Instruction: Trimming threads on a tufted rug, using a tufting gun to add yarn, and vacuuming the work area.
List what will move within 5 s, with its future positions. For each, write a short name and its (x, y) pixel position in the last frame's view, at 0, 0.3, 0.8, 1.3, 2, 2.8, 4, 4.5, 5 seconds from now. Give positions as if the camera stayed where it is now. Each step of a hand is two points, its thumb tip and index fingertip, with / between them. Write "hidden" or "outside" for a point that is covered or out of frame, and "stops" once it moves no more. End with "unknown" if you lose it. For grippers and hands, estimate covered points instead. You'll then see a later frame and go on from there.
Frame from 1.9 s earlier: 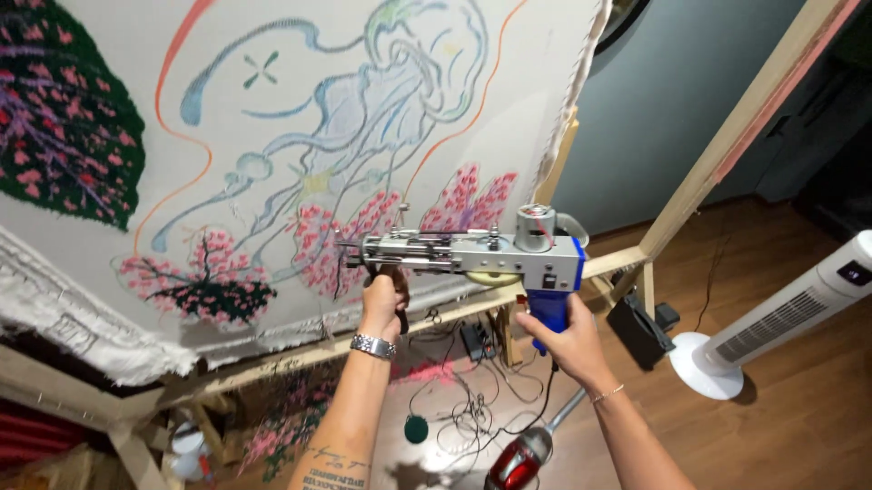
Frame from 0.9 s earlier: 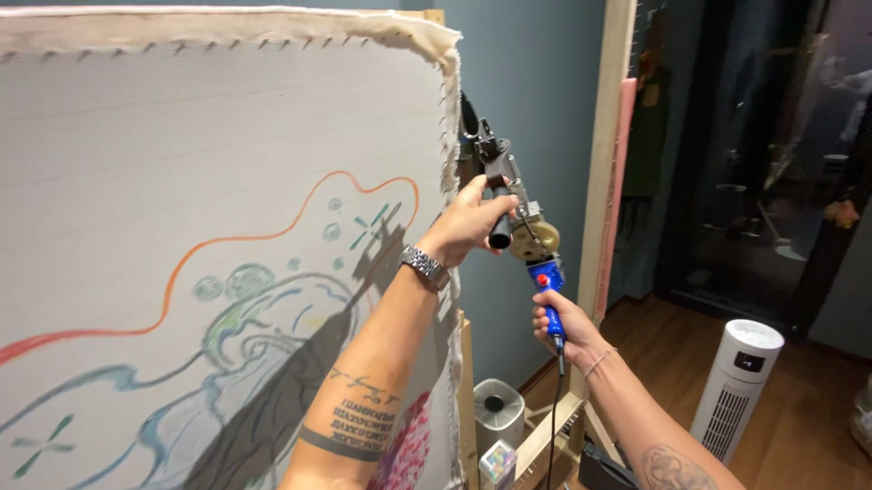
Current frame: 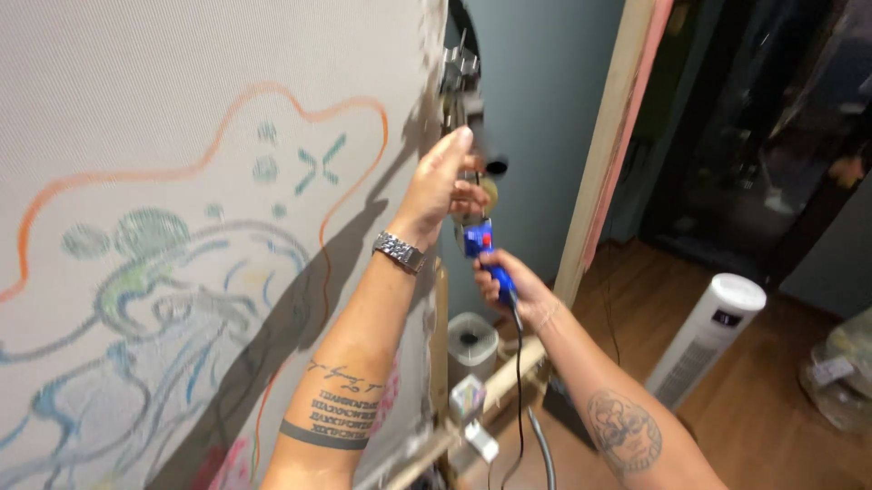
left hand: (473, 139)/(480, 135) (443, 276)/(446, 284) (414, 485)/outside outside outside outside outside unknown
right hand: (486, 257)/(482, 265) (507, 230)/(482, 252) (514, 402)/(515, 410) outside outside outside outside outside outside

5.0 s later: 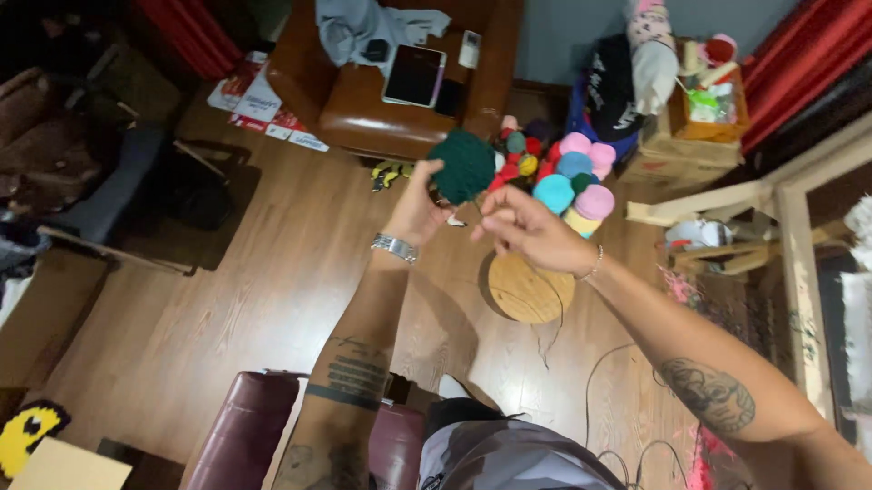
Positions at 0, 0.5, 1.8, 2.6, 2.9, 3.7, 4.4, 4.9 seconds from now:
large dark green yarn ball: (461, 166) (378, 182) (385, 371) (331, 403) (319, 417) (360, 455) outside outside
sage green yarn cake: hidden hidden outside outside outside outside outside (403, 477)
left hand: (442, 165)/(458, 166) (365, 186)/(381, 183) (372, 346)/(342, 340) (322, 374)/(319, 365) (311, 393)/(314, 380) (368, 429)/(345, 412) outside (415, 471)/(413, 480)
right hand: (490, 222)/(484, 215) (434, 239)/(430, 239) (375, 314)/(371, 315) (355, 364)/(346, 363) (352, 355)/(344, 355) (364, 421)/(345, 400) outside (348, 485)/(349, 474)

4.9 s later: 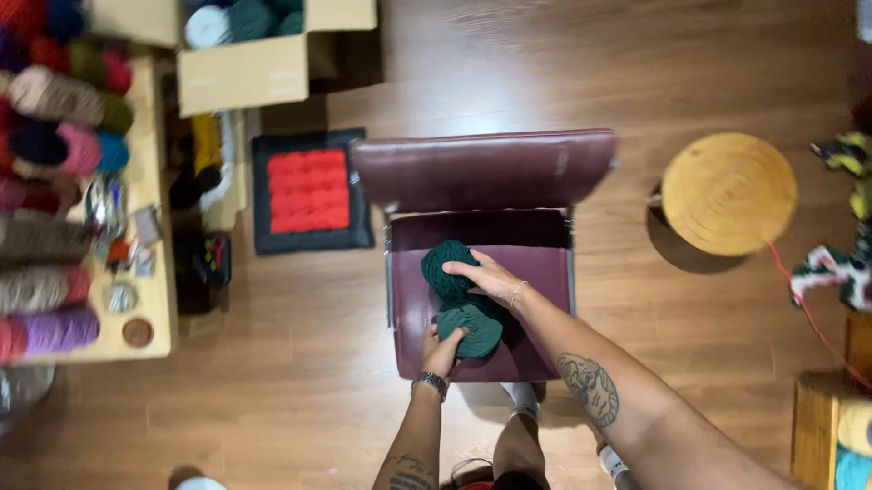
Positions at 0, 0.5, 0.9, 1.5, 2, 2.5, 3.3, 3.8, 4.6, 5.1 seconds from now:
large dark green yarn ball: (450, 268) outside outside outside outside outside outside outside outside hidden
sage green yarn cake: (470, 328) (663, 324) outside outside outside outside outside stops
round wooden stool: (729, 193) (729, 193) (729, 193) (729, 193) (729, 193) (729, 193) (729, 193) (729, 193) (729, 193) (712, 246)
red yarn strand: (804, 306) (804, 306) (804, 306) (804, 306) (804, 306) (781, 305) (770, 305) (788, 350) outside outside
left hand: (468, 330)/(450, 324) (588, 318)/(567, 308) outside/(823, 369) outside (779, 359)/(769, 345) (769, 331)/(750, 312) (708, 325)/(699, 316) (750, 384)/(776, 366) (871, 444)/outside (655, 281)/(640, 259)
right hand: (447, 268)/(447, 256) (810, 372)/(754, 342) outside outside outside/(864, 388) (804, 365)/(815, 360) (772, 346)/(777, 337) (780, 391)/(776, 393) outside (825, 394)/(832, 395)

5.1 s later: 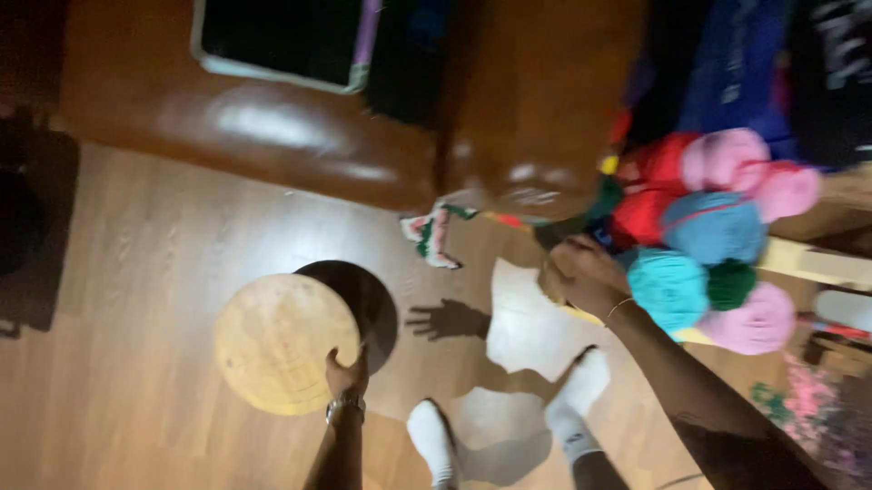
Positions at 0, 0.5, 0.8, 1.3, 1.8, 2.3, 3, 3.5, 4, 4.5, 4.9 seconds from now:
round wooden stool: (287, 343) (328, 326) (277, 298) (287, 303) (184, 300) stops
green and yellow tufted dragon rug: (436, 231) (436, 231) (436, 231) (431, 192) (441, 197) (480, 193) (485, 273) (401, 219) (436, 192) (494, 166) (494, 166)
left hand: (370, 345)/(342, 343) (343, 352)/(374, 364) (289, 327)/(256, 333) (378, 333)/(392, 309) (328, 321)/(312, 300) (381, 334)/(362, 318) (396, 329)/(372, 321) (366, 285)/(342, 264) (401, 290)/(386, 274) (339, 377)/(339, 376) outside
right hand: (549, 264)/(555, 248) (531, 295)/(540, 292) (556, 293)/(565, 290) (475, 248)/(480, 226) (502, 276)/(494, 242) (530, 245)/(541, 220) (598, 376)/(582, 371) (491, 247)/(490, 226) (473, 275)/(445, 260) (457, 271)/(447, 240) outside

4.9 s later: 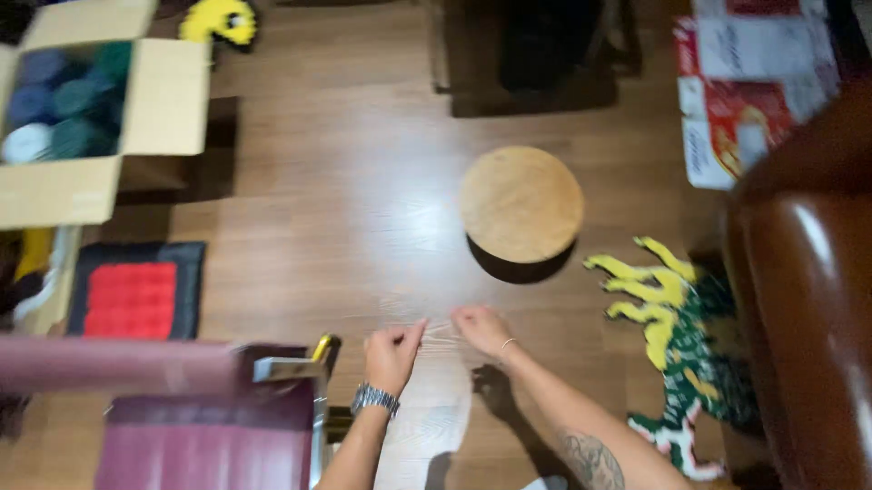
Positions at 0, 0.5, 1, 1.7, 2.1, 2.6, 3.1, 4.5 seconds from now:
maroon padded chair: (191, 415) (171, 430) (130, 297) outside outside hidden hidden hidden
red handheld vacuum with hose: hidden hidden hidden outside outside outside outside (295, 482)
left hand: (424, 324)/(422, 334) (297, 480)/(262, 484) unknown
right hand: (452, 310)/(459, 316) (229, 389)/(174, 331) (228, 228)/(189, 176) (302, 25)/outside (304, 138)/(306, 124) (299, 299)/(306, 301) outside (234, 446)/(258, 419)

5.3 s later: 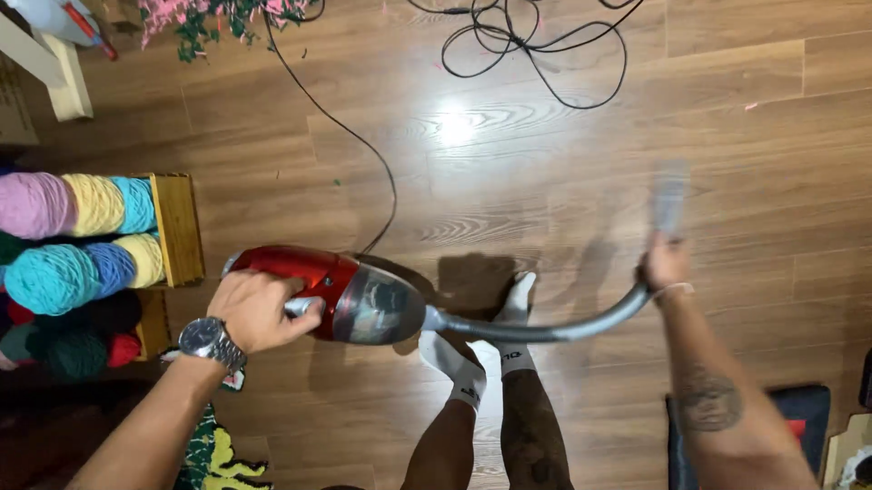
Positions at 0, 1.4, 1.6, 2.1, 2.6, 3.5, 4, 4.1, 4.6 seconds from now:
red handheld vacuum with hose: (331, 295) (364, 303) (362, 301) (351, 297) (384, 260) (505, 185) (473, 214) (462, 222) (409, 259)
left hand: (320, 307)/(296, 301) (373, 306)/(343, 303) (373, 308)/(344, 304) (369, 303)/(345, 288) (430, 273)/(399, 251) (601, 161)/(573, 147) (552, 182)/(524, 174) (538, 189)/(508, 188) (435, 219)/(411, 223)
right hand: (657, 229)/(663, 236) (546, 253)/(546, 253) (548, 265)/(549, 254) (589, 250)/(591, 265) (633, 240)/(622, 251) (745, 153)/(730, 171) (703, 153)/(693, 164) (678, 150)/(668, 160) (558, 100)/(561, 95)

